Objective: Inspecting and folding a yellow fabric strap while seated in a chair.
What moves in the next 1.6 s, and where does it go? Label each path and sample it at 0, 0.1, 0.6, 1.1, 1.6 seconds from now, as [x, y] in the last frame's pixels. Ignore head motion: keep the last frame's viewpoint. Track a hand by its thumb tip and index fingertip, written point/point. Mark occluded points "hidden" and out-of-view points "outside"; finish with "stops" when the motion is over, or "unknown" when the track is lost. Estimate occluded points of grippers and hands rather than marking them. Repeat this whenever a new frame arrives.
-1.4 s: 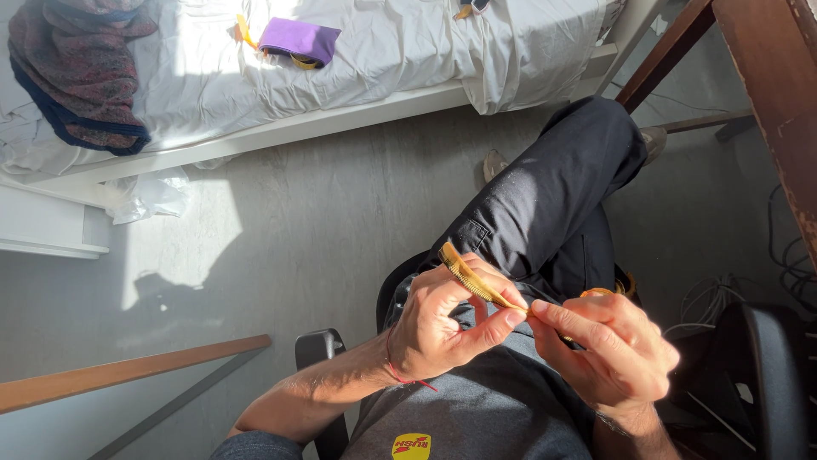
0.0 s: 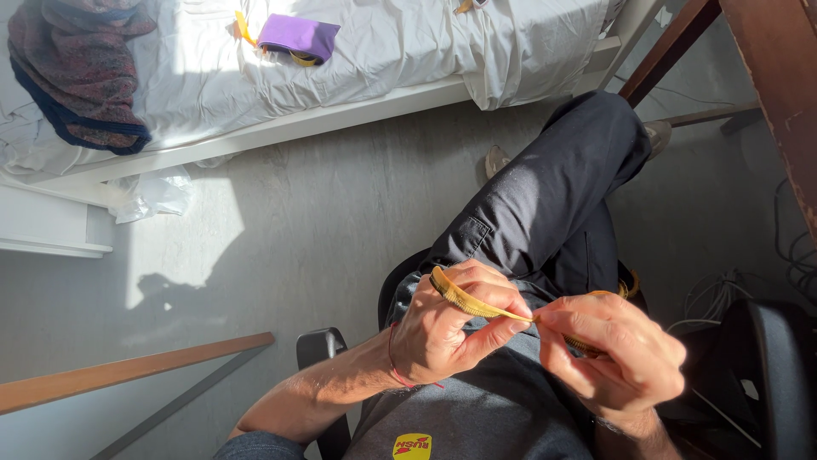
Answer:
right hand: [536, 313]/[550, 317] [542, 309]/[550, 314] [550, 323]/[544, 327] [532, 319]/[533, 319] [546, 323]/[547, 324]

